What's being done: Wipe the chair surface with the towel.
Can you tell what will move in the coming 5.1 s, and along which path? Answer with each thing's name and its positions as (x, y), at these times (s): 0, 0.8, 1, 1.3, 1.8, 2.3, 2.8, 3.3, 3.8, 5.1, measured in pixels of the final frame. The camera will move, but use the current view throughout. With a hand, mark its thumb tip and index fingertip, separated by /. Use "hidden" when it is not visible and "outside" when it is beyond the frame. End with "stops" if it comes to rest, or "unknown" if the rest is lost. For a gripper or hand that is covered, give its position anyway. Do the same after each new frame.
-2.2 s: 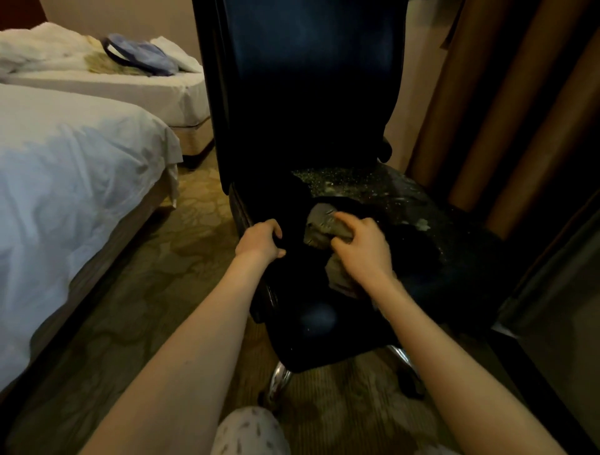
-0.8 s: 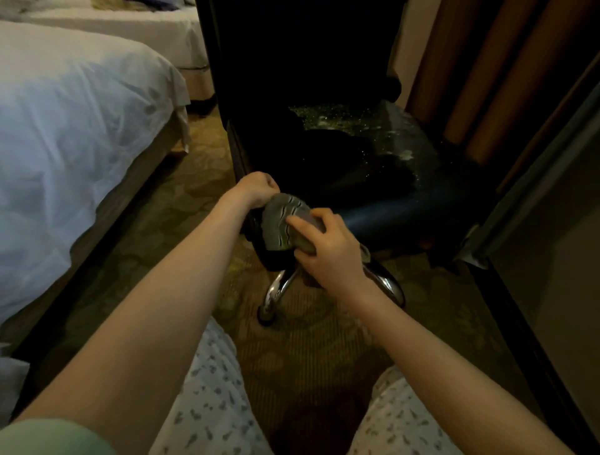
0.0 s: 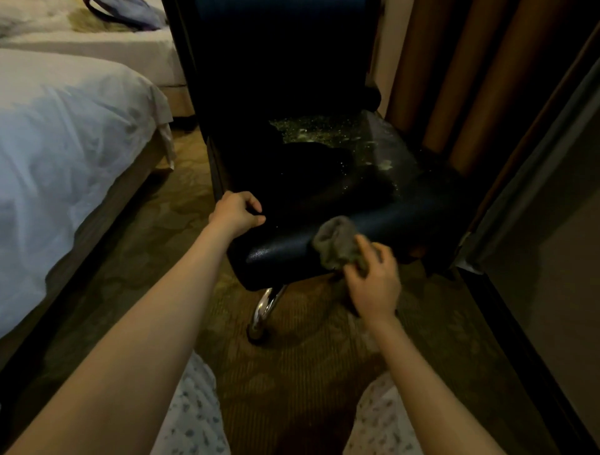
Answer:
gray-green striped towel: (339, 246) (367, 190) (317, 212) (341, 208) (384, 187) (415, 217) (358, 205) (271, 177) (348, 167) (249, 174)
black leather swivel chair: (314, 159) (299, 163) (305, 157) (307, 157) (304, 157) (303, 158) (306, 157) (305, 151) (304, 155) (315, 155)
left hand: (262, 221)/(260, 213) (248, 214)/(248, 203) (303, 216)/(296, 194) (329, 209)/(313, 180) (319, 218)/(309, 183) (300, 209)/(288, 185) (306, 207)/(295, 187) (303, 212)/(269, 186) (282, 213)/(251, 180) (265, 213)/(213, 187)
right hand: (348, 259)/(360, 231) (367, 203)/(379, 174) (318, 221)/(324, 188) (349, 212)/(360, 184) (385, 194)/(402, 167) (414, 231)/(436, 204) (367, 214)/(378, 186) (278, 172)/(271, 149) (355, 163)/(354, 141) (260, 172)/(251, 153)

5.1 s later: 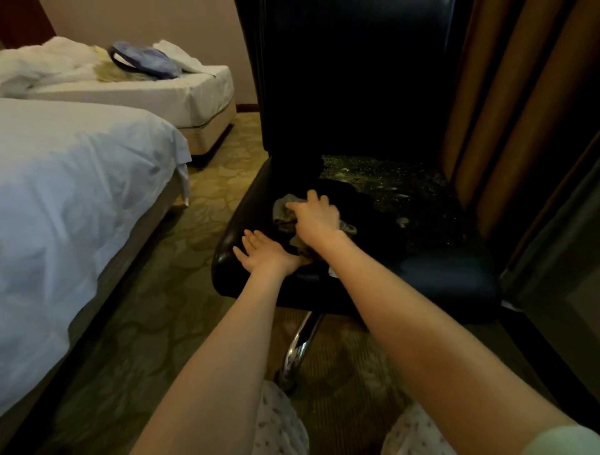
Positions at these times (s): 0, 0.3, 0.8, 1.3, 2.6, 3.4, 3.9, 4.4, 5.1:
gray-green striped towel: (290, 218) (383, 217) (427, 219) (401, 250) (469, 232) (453, 198) (478, 226) (503, 245) (433, 246)
left hand: (308, 258)/(252, 231) (304, 258)/(249, 228) (350, 259)/(345, 226) (338, 256)/(336, 229) (349, 255)/(345, 240) (352, 255)/(345, 240) (348, 255)/(342, 234) (345, 256)/(340, 233) (356, 239)/(350, 227)
right hand: (302, 216)/(290, 197) (394, 218)/(388, 197) (437, 222)/(439, 194) (407, 265)/(411, 232) (465, 258)/(478, 224) (474, 209)/(469, 184) (496, 233)/(498, 216) (521, 250)/(517, 226) (438, 252)/(429, 233)

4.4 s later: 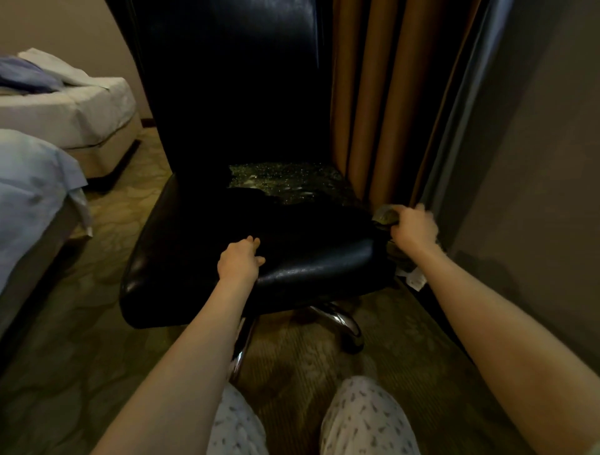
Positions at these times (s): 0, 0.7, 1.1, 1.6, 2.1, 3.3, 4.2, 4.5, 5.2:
gray-green striped towel: (386, 223) (332, 233) (279, 227) (286, 199) (330, 210) (249, 187) (262, 176) (295, 175) (267, 166)
black leather swivel chair: (258, 206) (270, 202) (268, 204) (273, 208) (260, 207) (255, 195) (268, 198) stops
left hand: (258, 256)/(252, 235) (265, 238)/(259, 228) (278, 255)/(264, 241) (259, 263)/(248, 238) (257, 256)/(241, 239) (229, 218)/(210, 209) (247, 202)/(230, 194) (248, 201)/(233, 189) (255, 190)/(241, 176)
right hand: (399, 225)/(394, 206) (336, 238)/(328, 222) (288, 229)/(280, 207) (298, 204)/(292, 181) (339, 207)/(340, 191) (255, 182)/(256, 168) (266, 171)/(266, 159) (295, 163)/(297, 159) (273, 159)/(277, 154)

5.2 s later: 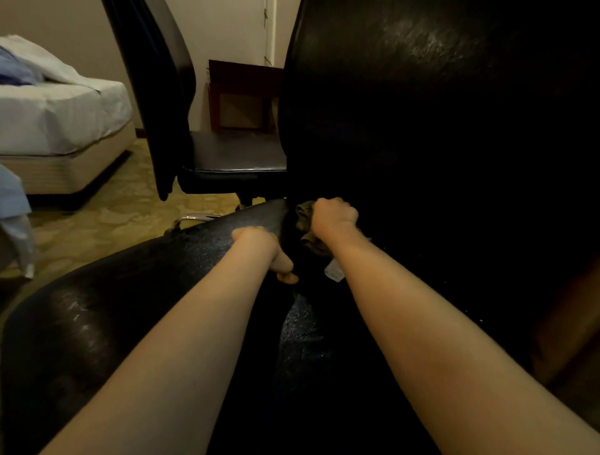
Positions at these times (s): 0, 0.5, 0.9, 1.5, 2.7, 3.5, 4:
gray-green striped towel: (307, 228) (405, 269) (401, 264) (476, 335) (566, 443) outside (393, 283)
black leather swivel chair: (314, 281) (324, 282) (332, 286) (334, 285) (338, 303) (342, 318) (339, 299)
left hand: (290, 274)/(265, 240) (297, 275)/(266, 245) (354, 307)/(344, 262) (361, 310)/(350, 273) (386, 358)/(342, 316) (358, 373)/(377, 329) (368, 324)/(363, 296)
right hand: (320, 219)/(324, 210) (414, 252)/(413, 246) (416, 247)/(408, 234) (491, 316)/(483, 292) (566, 396)/(550, 364) outside (413, 303)/(405, 264)

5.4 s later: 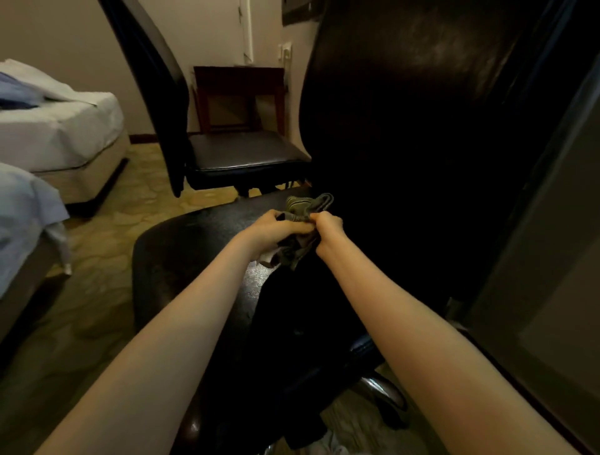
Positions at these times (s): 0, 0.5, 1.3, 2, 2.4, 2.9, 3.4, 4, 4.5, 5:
gray-green striped towel: (300, 230) (283, 234) (259, 218) (307, 279) (306, 279) (310, 287) (354, 328) (371, 352) (362, 373) (339, 366)
black leather swivel chair: (319, 258) (319, 258) (301, 252) (304, 251) (314, 250) (317, 248) (323, 249) (333, 256) stops
left hand: (312, 225)/(295, 224) (281, 226)/(281, 205) (258, 278)/(229, 243) (256, 274)/(236, 248) (263, 289)/(263, 279) (274, 318)/(267, 312) (275, 312)/(272, 295) (311, 346)/(303, 328) (309, 351)/(305, 336) (302, 351)/(304, 340)
right hand: (305, 219)/(308, 218) (297, 243)/(277, 197) (268, 222)/(266, 210) (319, 282)/(312, 269) (318, 282)/(310, 268) (324, 295)/(314, 280) (380, 338)/(353, 319) (391, 386)/(367, 343) (380, 392)/(381, 346) (358, 415)/(342, 375)

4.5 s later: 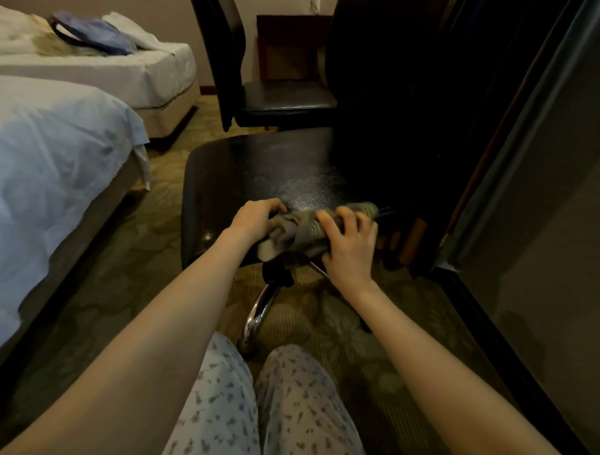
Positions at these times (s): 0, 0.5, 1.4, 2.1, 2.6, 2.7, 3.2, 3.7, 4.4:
gray-green striped towel: (309, 232) (303, 237) (347, 244) (333, 213) (350, 246) (357, 245) (379, 239) (397, 215) (415, 247)
left hand: (282, 221)/(284, 214) (278, 219)/(283, 217) (276, 217)/(281, 216) (278, 217)/(283, 218) (290, 213)/(294, 209) (303, 210)/(310, 210) (326, 210)/(330, 214) (356, 213)/(360, 211) (366, 201)/(372, 205)
right hand: (323, 251)/(322, 212) (312, 273)/(302, 241) (364, 272)/(361, 235) (318, 226)/(310, 207) (351, 267)/(343, 248) (361, 269)/(354, 246) (382, 279)/(375, 250) (393, 250)/(393, 217) (425, 255)/(425, 235)

